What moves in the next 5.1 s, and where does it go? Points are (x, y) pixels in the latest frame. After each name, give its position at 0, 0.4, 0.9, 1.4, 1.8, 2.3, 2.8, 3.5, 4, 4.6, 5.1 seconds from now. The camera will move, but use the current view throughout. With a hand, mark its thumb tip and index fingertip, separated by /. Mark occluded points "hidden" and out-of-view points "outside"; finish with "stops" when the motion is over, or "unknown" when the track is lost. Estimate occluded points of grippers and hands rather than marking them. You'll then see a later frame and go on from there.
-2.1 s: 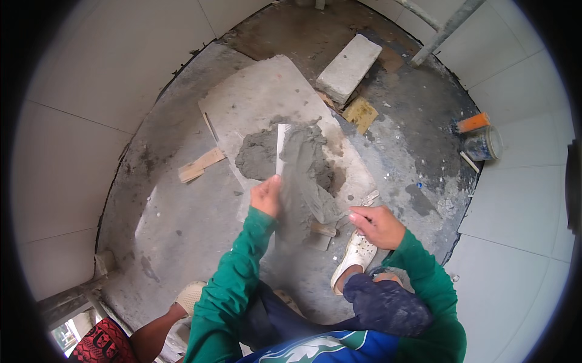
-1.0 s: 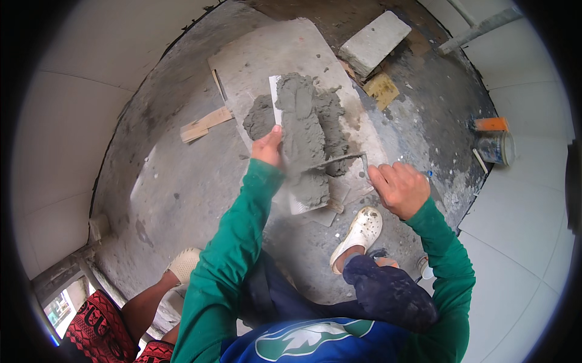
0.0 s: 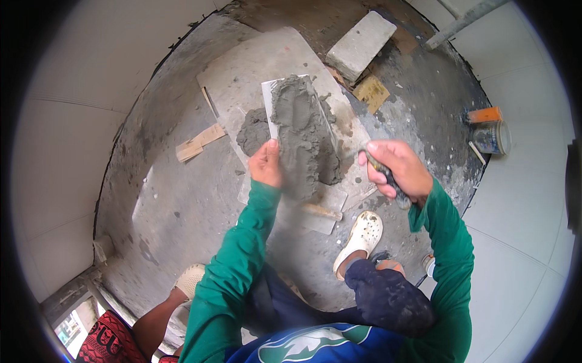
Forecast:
white rectangular tile coated with mortar: (296, 141) (292, 143) (298, 147) (306, 150) (300, 147) (291, 146) (287, 145) (276, 137) (271, 140) (269, 143) (258, 141)
metal trowel with yellow-black handle: (342, 151) (334, 182) (330, 186) (331, 196) (322, 207) (330, 208) (323, 212) (329, 214) (324, 219) (334, 208) (343, 212)
left hand: (272, 141)/(281, 152) (268, 142)/(279, 154) (280, 144)/(286, 159) (285, 146)/(292, 160) (276, 143)/(284, 158) (265, 142)/(277, 138) (262, 138)/(274, 141) (249, 134)/(261, 129) (244, 135)/(255, 129) (241, 137)/(253, 133) (226, 141)/(237, 138)
right hand: (371, 147)/(364, 165) (365, 178)/(361, 194) (362, 188)/(358, 204) (361, 196)/(359, 211) (354, 215)/(353, 226) (359, 216)/(359, 227) (354, 216)/(353, 230) (360, 220)/(355, 234) (351, 225)/(351, 238) (364, 215)/(362, 228) (371, 224)/(376, 237)

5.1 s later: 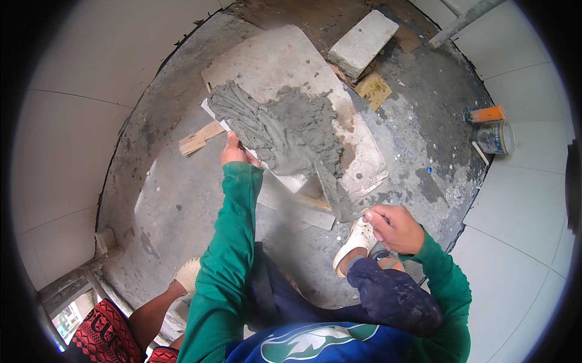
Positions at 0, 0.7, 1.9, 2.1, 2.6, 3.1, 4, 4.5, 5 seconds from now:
white rectangular tile coated with mortar: (260, 134) (266, 142) (298, 165) (316, 174) (308, 179) (294, 172) (287, 162) (287, 161) (276, 150)
metal trowel with yellow-black handle: (342, 203) (334, 201) (348, 181) (351, 150) (336, 160) (361, 160) (343, 130) (334, 153) (363, 151)
left hand: (229, 134)/(239, 131) (227, 140)/(238, 138) (265, 145)/(283, 143) (284, 152)/(305, 151) (279, 160)/(297, 162) (263, 157)/(281, 154) (253, 152)/(271, 146) (254, 148)/(269, 144) (242, 141)/(253, 139)
right hand: (370, 216)/(375, 230) (353, 221)/(356, 216) (353, 203)/(356, 192) (352, 167)/(358, 155) (365, 157)/(365, 171) (380, 173)/(379, 173) (351, 158)/(348, 156) (355, 163)/(353, 163) (370, 173)/(371, 171)

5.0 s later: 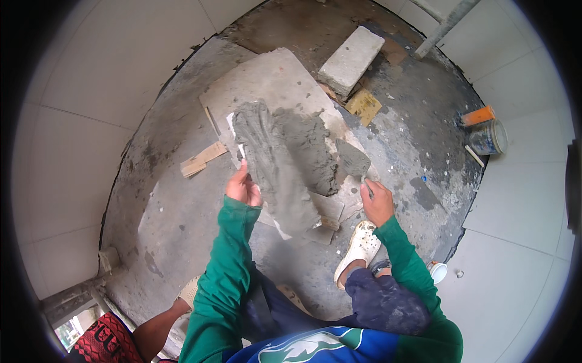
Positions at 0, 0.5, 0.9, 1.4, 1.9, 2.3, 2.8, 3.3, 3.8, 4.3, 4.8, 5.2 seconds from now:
white rectangular tile coated with mortar: (273, 170) (287, 168) (278, 166) (277, 167) (276, 170) (271, 178) (261, 188) hidden hidden hidden hidden (256, 178)
metal trowel with yellow-black handle: (357, 166) (345, 166) (354, 171) stops
left hand: (241, 161)/(251, 159) (256, 157)/(271, 159) (246, 155)/(260, 154) (241, 160)/(256, 158) (236, 165)/(254, 168) (253, 183)/(252, 163) (221, 157)/(262, 137) unknown
right hand: (364, 187)/(365, 186) (352, 181)/(346, 176) (327, 193)/(307, 190) (317, 176)/(282, 183) (319, 171)/(273, 185) (327, 183)/(273, 208) (305, 188)/(266, 204) (370, 196)/(367, 190) (445, 234)/(453, 207) (409, 220)/(417, 214) (414, 229)/(419, 197) (393, 216)/(392, 213)

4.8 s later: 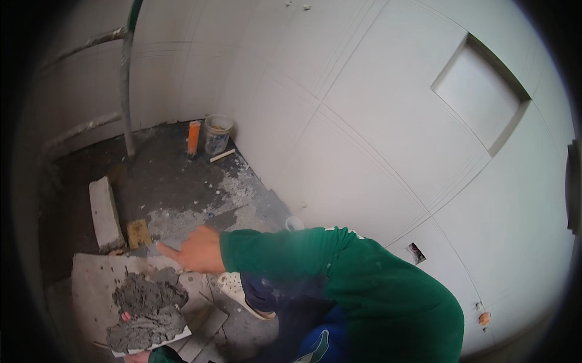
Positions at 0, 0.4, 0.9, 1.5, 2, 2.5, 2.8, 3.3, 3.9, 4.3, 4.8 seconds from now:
white rectangular tile coated with mortar: hidden (150, 340) (163, 355) (161, 182) (232, 79) (418, 87) (464, 100) (480, 104) (480, 106) (482, 102) (482, 101)
right hand: (199, 257)/(180, 245) (190, 267)/(189, 266) (192, 274)/(195, 274) (247, 276)/(233, 270) (343, 221)/(334, 215) (443, 189)/(432, 181) (488, 132)/(480, 131) (503, 136)/(492, 132) (504, 131)/(493, 123) (505, 126)/(495, 121) (507, 127)/(500, 122)

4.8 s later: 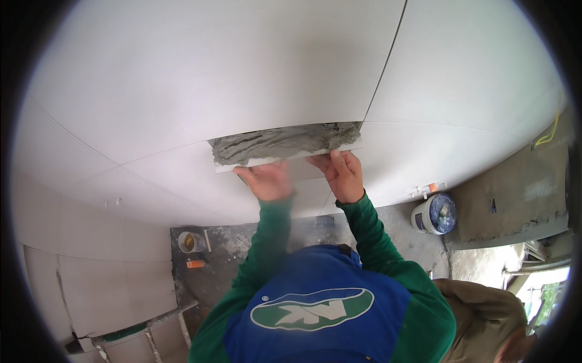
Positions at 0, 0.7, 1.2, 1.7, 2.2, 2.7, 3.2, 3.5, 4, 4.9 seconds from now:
white rectangular tile coated with mortar: (286, 147) (282, 144) (285, 142) (285, 145) (282, 146) (281, 145) (280, 152) (282, 149) (292, 163) (307, 179)
left hand: (230, 170)/(251, 147) (228, 164)/(253, 136) (229, 164)/(255, 138) (224, 166)/(240, 140) (222, 168)/(238, 140) (223, 167)/(241, 144) (231, 174)/(251, 150) (234, 174)/(256, 149) (252, 185)/(273, 161) (280, 188)/(298, 174)
right hand: (336, 151)/(323, 156) (339, 152)/(323, 147) (338, 153)/(324, 148) (332, 154)/(311, 159) (331, 150)/(309, 156) (330, 152)/(313, 154) (334, 164)/(320, 166) (337, 162)/(325, 167) (340, 188)/(327, 184) (250, 165)/(249, 163)

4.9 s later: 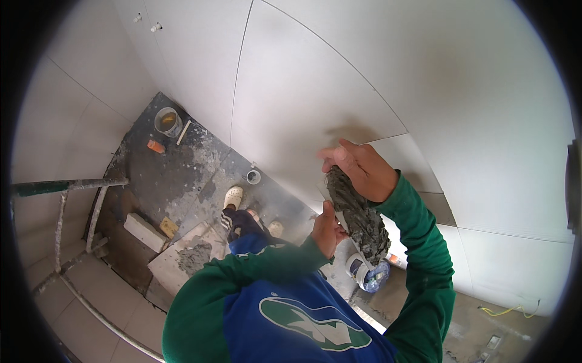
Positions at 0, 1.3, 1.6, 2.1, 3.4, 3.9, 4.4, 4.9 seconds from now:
white rectangular tile coated with mortar: (356, 216) (311, 205) (339, 209) (347, 208) (389, 209) (395, 212) (406, 209) (406, 196)
left hand: (327, 201)/(348, 198) (264, 172)/(285, 161) (258, 160)/(283, 152) (268, 162)/(300, 156) (317, 195)/(343, 174) (319, 186)/(344, 164) (333, 184)/(357, 161) (338, 181)/(353, 161)
right hand: (334, 167)/(328, 155) (394, 247)/(387, 235) (397, 235)/(392, 234) (378, 256)/(376, 248) (410, 264)/(402, 255) (417, 258)/(406, 249) (422, 257)/(411, 247) (426, 257)/(418, 248)

